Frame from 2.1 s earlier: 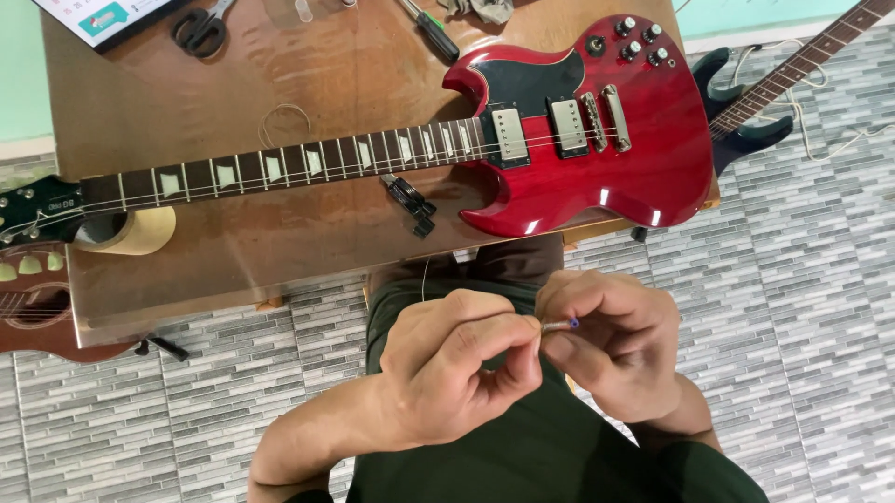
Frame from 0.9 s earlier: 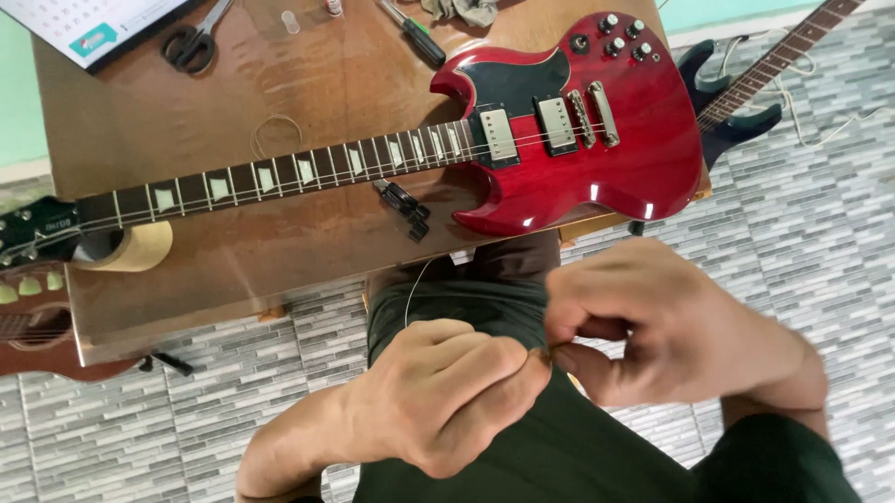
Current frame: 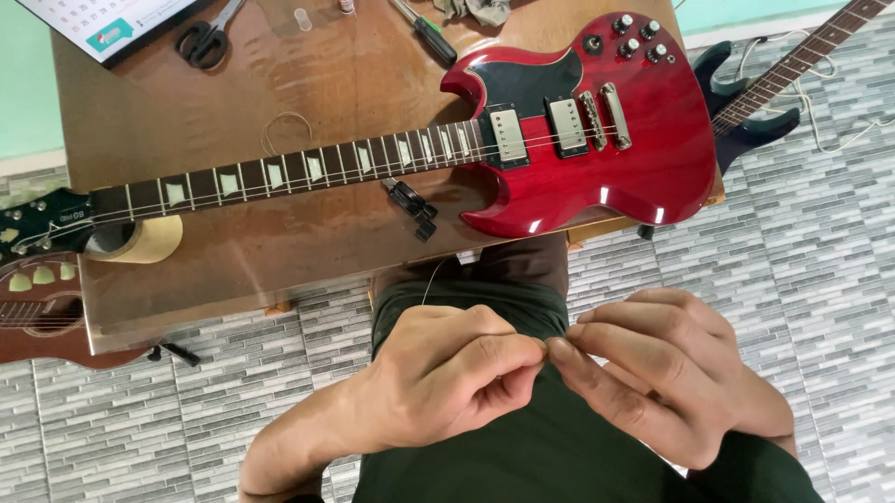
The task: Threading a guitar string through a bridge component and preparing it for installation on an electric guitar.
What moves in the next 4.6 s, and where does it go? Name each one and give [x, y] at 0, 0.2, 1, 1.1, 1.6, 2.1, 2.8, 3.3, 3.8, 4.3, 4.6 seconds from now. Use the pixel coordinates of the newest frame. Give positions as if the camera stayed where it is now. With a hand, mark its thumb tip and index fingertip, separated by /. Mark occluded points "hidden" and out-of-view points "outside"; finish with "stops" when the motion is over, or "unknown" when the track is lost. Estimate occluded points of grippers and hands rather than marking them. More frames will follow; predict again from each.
guitar string with purple ball end: [545, 345] [543, 343] [543, 332] [549, 328] [552, 325] [549, 331] [548, 329] [545, 341] [534, 330] [543, 330] [542, 327]
left hand: [535, 352]/[532, 351] [528, 348]/[532, 351] [524, 328]/[526, 329] [536, 342]/[536, 316] [540, 320]/[538, 322] [535, 327]/[535, 327] [538, 337]/[536, 314] [525, 353]/[511, 347] [522, 335]/[509, 324] [531, 334]/[520, 325] [520, 350]/[539, 330]
right hand: [559, 348]/[562, 348] [553, 334]/[563, 342] [572, 344]/[561, 326] [579, 338]/[573, 327] [576, 319]/[573, 343] [567, 341]/[560, 324] [571, 340]/[568, 340] [576, 346]/[568, 324] [589, 345]/[570, 306] [569, 335]/[569, 326] [571, 324]/[568, 318]

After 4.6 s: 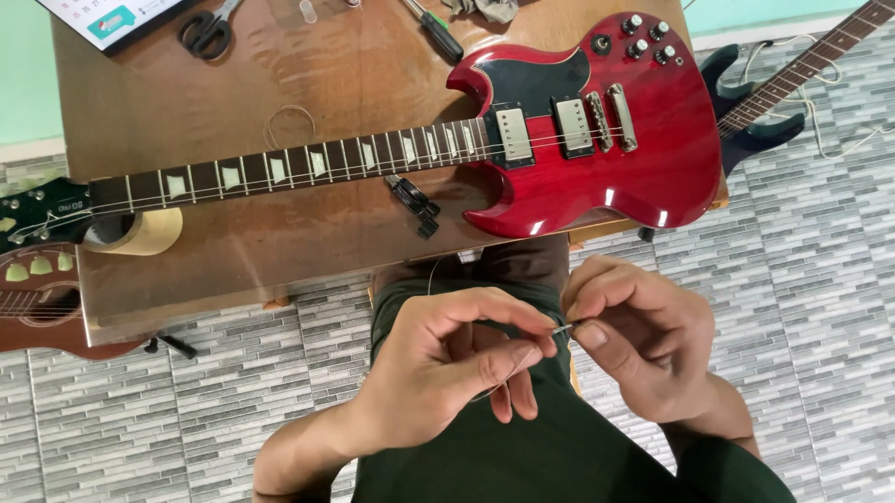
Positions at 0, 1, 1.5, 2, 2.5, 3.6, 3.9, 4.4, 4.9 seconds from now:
guitar string with purple ball end: [554, 331] [556, 360] [551, 359] [545, 348] [538, 343] [529, 330] [523, 315] [515, 313] [455, 293]
left hand: [532, 354]/[550, 334] [537, 371]/[546, 367] [537, 398]/[538, 371] [529, 377]/[532, 361] [525, 358]/[522, 333] [516, 343]/[514, 336] [509, 312]/[498, 313] [502, 316]/[487, 312] [481, 331]/[459, 307]
right hand: [584, 329]/[580, 322] [572, 349]/[561, 358] [581, 348]/[571, 341] [574, 332]/[564, 335] [572, 330]/[555, 338] [543, 314]/[528, 328] [555, 315]/[543, 314] [544, 323]/[534, 316] [487, 326]/[488, 306]

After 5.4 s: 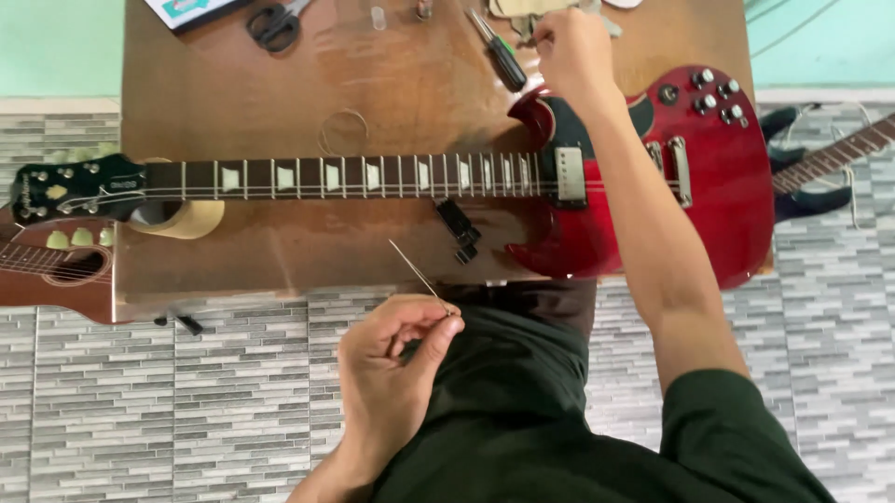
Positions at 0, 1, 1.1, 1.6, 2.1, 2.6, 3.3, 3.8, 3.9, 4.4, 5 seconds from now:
guitar string with purple ball end: [434, 293] [486, 312] [496, 322] [508, 337] [499, 338] [492, 341] [483, 332] [515, 324] [524, 326] [526, 322] [544, 321]
green-handled flathead screwdriver: [496, 43] [622, 417] [604, 443] outside [535, 493] [525, 489] [599, 368] [562, 428] [544, 423] [528, 394] [556, 434]
left hand: [457, 325]/[454, 316] [477, 370]/[473, 354] [479, 384]/[479, 367] [479, 396]/[478, 377] [473, 395]/[472, 376] [468, 393]/[467, 382] [467, 377]/[465, 379] [509, 368]/[496, 368] [517, 366]/[505, 366] [522, 363]/[509, 362] [517, 363]/[519, 368]
right hand: [552, 40]/[537, 43] [621, 379]/[669, 389] [601, 391]/[621, 380] [565, 416]/[588, 407] [559, 411]/[585, 405] [549, 405]/[571, 401] [621, 343]/[629, 322] [577, 385]/[587, 362] [570, 387]/[582, 369] [566, 367]/[572, 354] [618, 394]/[598, 398]

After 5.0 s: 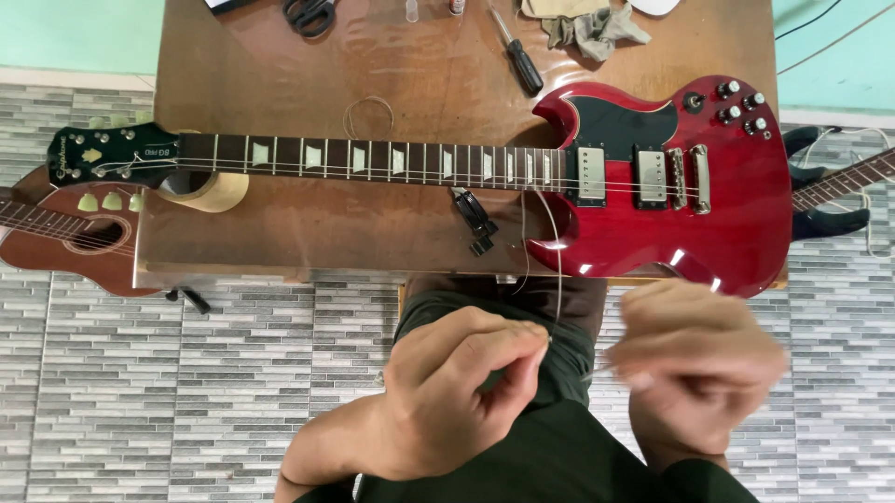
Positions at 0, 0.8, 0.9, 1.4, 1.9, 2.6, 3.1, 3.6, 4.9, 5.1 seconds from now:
guitar string with purple ball end: [559, 296] [557, 369] [555, 370] [558, 378] [563, 366] [568, 360] [563, 371] [557, 384] [592, 348] [591, 347]
green-handled flathead screwdriver: [591, 364] [642, 404] [645, 425] [643, 433] [644, 404] [669, 394] hidden hidden hidden hidden
left hand: [530, 336]/[532, 339] [543, 373]/[536, 372] [536, 371]/[535, 369] [540, 378]/[539, 369] [555, 385]/[541, 366] [527, 374]/[540, 366] [536, 374]/[541, 376] [535, 378]/[535, 378] [560, 387]/[556, 387] [559, 408]/[556, 381]
right hand: [629, 371]/[608, 377] [578, 373]/[572, 346] [579, 385]/[575, 356] [577, 382]/[578, 362] [591, 379]/[587, 348] [605, 376]/[583, 351] [570, 385]/[567, 361] [574, 391]/[565, 367] [594, 395]/[558, 344] [589, 392]/[556, 353]

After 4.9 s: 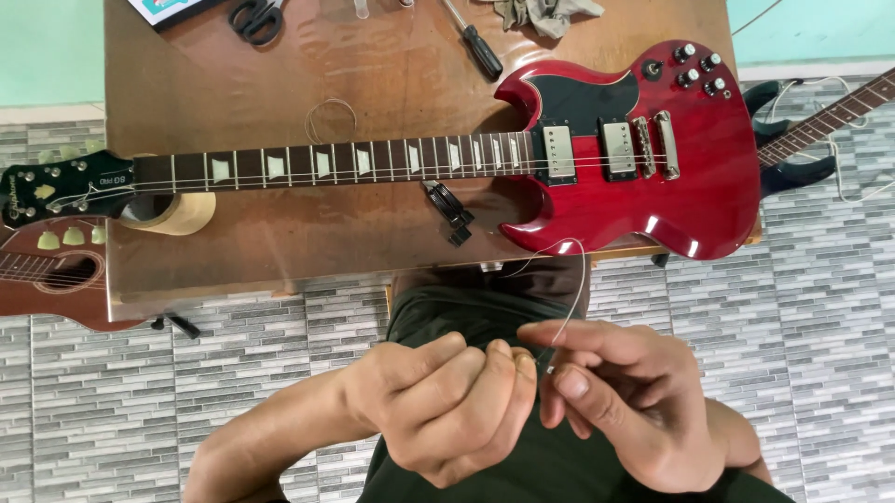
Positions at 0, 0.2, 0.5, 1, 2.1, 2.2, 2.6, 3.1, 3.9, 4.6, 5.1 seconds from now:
guitar string with purple ball end: [562, 328] [560, 328] [559, 326] [555, 319] [563, 330] [561, 327] [562, 336] [536, 327] [523, 348] [555, 337] [571, 336]
left hand: [532, 372]/[529, 372] [532, 393]/[529, 366] [537, 401]/[528, 365] [528, 354]/[521, 352] [523, 376]/[522, 353] [532, 388]/[524, 352] [530, 383]/[530, 360] [511, 339]/[510, 338] [500, 356]/[476, 316] [516, 398]/[456, 402] [529, 390]/[473, 400]
right hand: [569, 375]/[530, 328] [564, 372]/[529, 338] [560, 367]/[536, 336] [553, 356]/[539, 331] [565, 369]/[533, 337] [566, 372]/[531, 326] [557, 360]/[543, 336] [580, 329]/[595, 310] [553, 332]/[548, 324] [566, 390]/[531, 375] [561, 383]/[534, 377]

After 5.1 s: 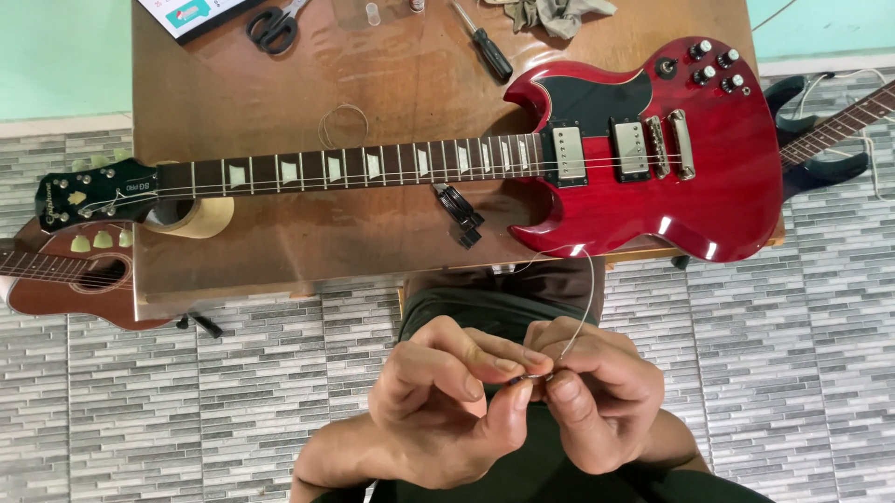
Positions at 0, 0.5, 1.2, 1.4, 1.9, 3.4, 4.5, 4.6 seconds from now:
guitar string with purple ball end: [573, 337] [566, 335] [574, 347] [570, 348] [571, 345] [548, 366] [553, 367] [556, 361]
green-handled flathead screwdriver: hidden hidden hidden hidden hidden [618, 415] [611, 450] [611, 446]
left hand: [529, 391]/[472, 399] [518, 363]/[468, 359] [522, 353]/[475, 347] [526, 356]/[478, 349] [524, 360]/[470, 353] [537, 378]/[478, 388] [541, 384]/[495, 356] [550, 390]/[523, 321]
right hand: [562, 384]/[537, 378] [534, 371]/[528, 355] [550, 361]/[542, 347] [547, 360]/[547, 347] [556, 368]/[549, 352] [556, 365]/[579, 354] [552, 375]/[578, 365] [554, 381]/[579, 358]

